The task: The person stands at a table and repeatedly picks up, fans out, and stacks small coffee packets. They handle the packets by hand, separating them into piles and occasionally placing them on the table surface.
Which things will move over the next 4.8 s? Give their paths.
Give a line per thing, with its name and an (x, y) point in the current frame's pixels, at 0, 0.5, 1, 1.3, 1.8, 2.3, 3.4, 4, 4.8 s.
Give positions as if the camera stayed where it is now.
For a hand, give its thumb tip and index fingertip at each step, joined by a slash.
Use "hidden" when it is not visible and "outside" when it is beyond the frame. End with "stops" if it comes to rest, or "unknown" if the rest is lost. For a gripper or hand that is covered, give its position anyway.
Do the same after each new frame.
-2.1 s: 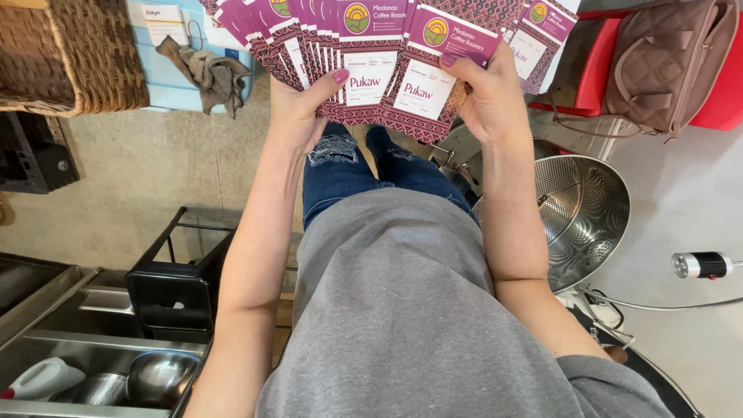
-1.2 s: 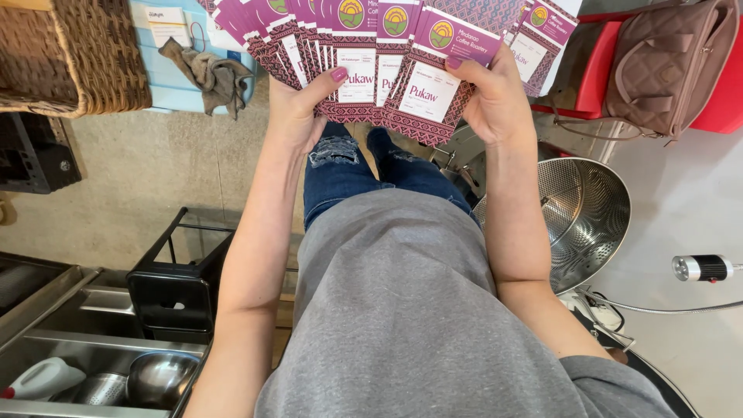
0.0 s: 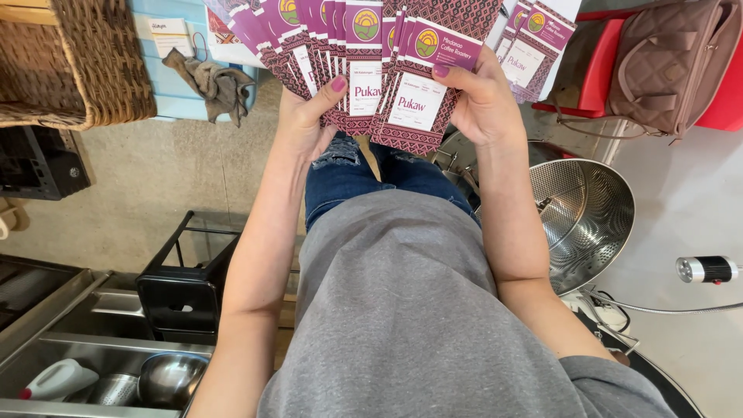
left hand: (347, 83)/(338, 49) (344, 80)/(322, 47) (338, 74)/(314, 41) (348, 79)/(325, 43) (339, 70)/(314, 33) (343, 78)/(328, 47) (343, 78)/(328, 41) (341, 82)/(328, 45) (341, 79)/(319, 45)

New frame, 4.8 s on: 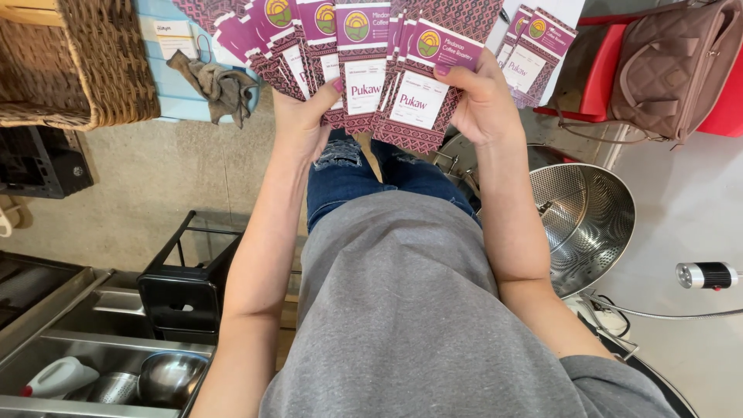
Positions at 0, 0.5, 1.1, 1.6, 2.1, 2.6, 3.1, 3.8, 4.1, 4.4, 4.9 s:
stack of purple coffee packets: (434, 73) (449, 70) (446, 70) (451, 66) (441, 69) (438, 71) (442, 74) (444, 78) (440, 79) (459, 71) (442, 80)
left hand: (343, 84)/(322, 50) (332, 74)/(299, 38) (341, 75)/(303, 27) (345, 72)/(319, 34) (341, 79)/(331, 43) (356, 82)/(327, 33) (346, 74)/(323, 37) (349, 85)/(322, 37) (351, 87)/(321, 40) (338, 79)/(303, 38) (343, 79)/(324, 42)
right hand: (428, 74)/(435, 48) (444, 71)/(447, 42) (442, 72)/(445, 47) (448, 64)/(451, 40) (440, 68)/(438, 38) (436, 68)/(437, 41) (441, 71)/(443, 42) (442, 75)/(443, 46) (438, 79)/(438, 51) (456, 72)/(462, 45) (438, 81)/(441, 53)

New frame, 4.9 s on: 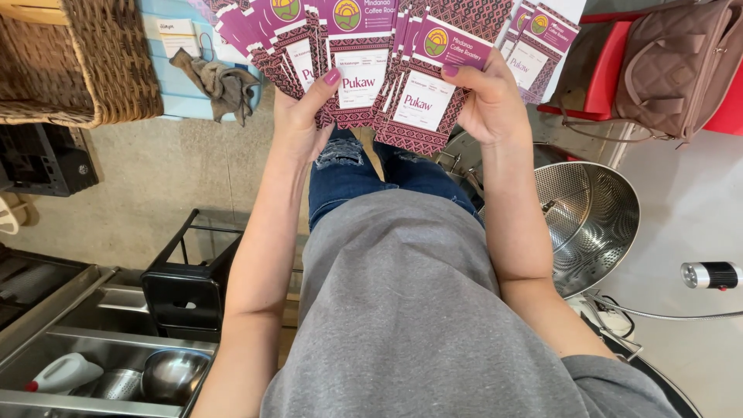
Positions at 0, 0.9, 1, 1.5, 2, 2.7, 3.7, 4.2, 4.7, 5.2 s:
left hand: (340, 74)/(322, 37) (335, 80)/(318, 44) (335, 80)/(319, 44) (339, 84)/(315, 44) (328, 90)/(317, 48) (348, 98)/(333, 59) (348, 92)/(332, 54) (342, 81)/(317, 45) (358, 89)/(339, 52) (351, 88)/(335, 52)

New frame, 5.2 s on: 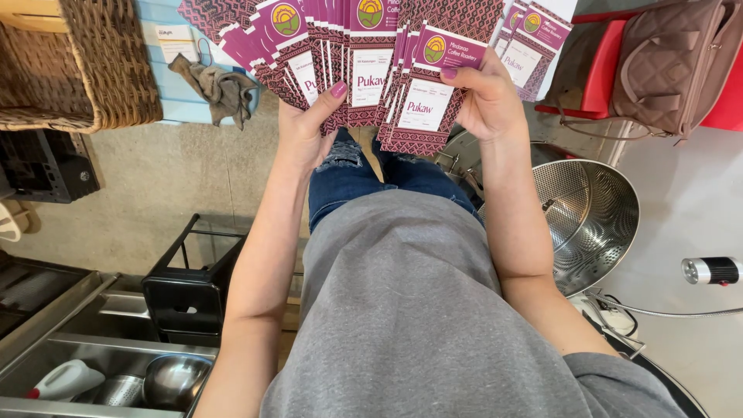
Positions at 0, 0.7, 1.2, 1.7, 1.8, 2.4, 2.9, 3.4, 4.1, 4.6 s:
fan of purple coffee packets: (305, 55) (294, 55) (294, 56) (291, 56) (292, 57) (296, 60) (298, 60) (289, 61) stops
left hand: (345, 88)/(329, 53) (341, 86)/(309, 48) (343, 88)/(306, 47) (338, 88)/(302, 47) (341, 90)/(310, 49) (344, 94)/(312, 55) (341, 96)/(319, 60) (334, 93)/(307, 57) (342, 96)/(317, 58) (339, 95)/(315, 58)
right hand: (437, 76)/(432, 50) (437, 74)/(438, 46) (435, 73)/(435, 45) (437, 77)/(432, 51) (433, 79)/(428, 53) (433, 76)/(429, 51) (438, 77)/(434, 52) (448, 77)/(445, 50) (439, 80)/(436, 54) (446, 77)/(447, 47)

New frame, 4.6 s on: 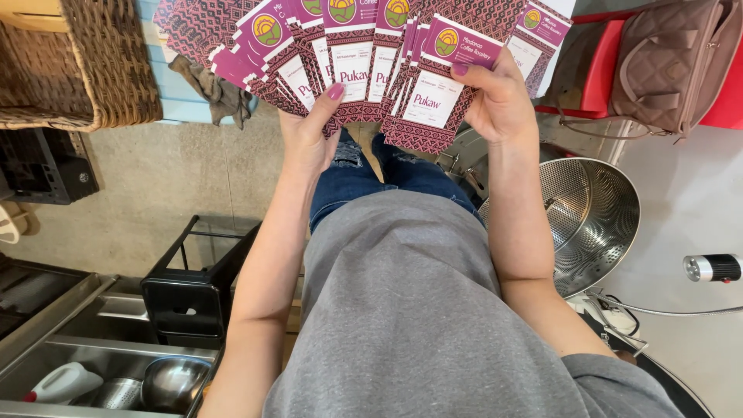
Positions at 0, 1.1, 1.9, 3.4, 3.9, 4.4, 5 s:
stack of purple coffee packets: (448, 72) (443, 75) (434, 73) (430, 75) (440, 74) stops
left hand: (341, 89)/(317, 51) (341, 95)/(315, 57) (357, 94)/(330, 53) (344, 88)/(313, 53) (335, 85)/(298, 47) (346, 91)/(313, 50) (355, 101)/(333, 60)
right hand: (448, 71)/(449, 41) (445, 73)/(442, 46) (434, 77)/(428, 53) (432, 80)/(422, 55) (440, 77)/(439, 51) (434, 82)/(426, 57) (438, 81)/(432, 57)

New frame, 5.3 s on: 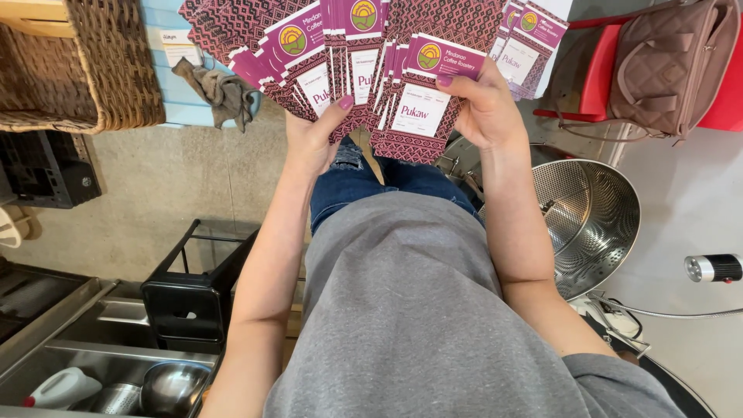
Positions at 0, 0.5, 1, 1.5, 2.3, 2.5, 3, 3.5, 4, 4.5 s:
fan of purple coffee packets: (304, 59) (299, 61) (287, 60) (297, 56) (294, 61) (288, 62) (288, 63) (291, 65) stops
left hand: (351, 101)/(328, 63) (349, 102)/(320, 65) (337, 93)/(305, 57) (353, 95)/(326, 59) (345, 97)/(316, 59) (341, 95)/(300, 60) (340, 96)/(302, 60) (346, 101)/(309, 64) stops
right hand: (436, 82)/(429, 60) (435, 87)/(430, 63) (448, 80)/(450, 52) (440, 81)/(434, 58) (442, 88)/(435, 64) (437, 89)/(431, 66) (448, 89)/(444, 62) (439, 95)/(433, 73) stops

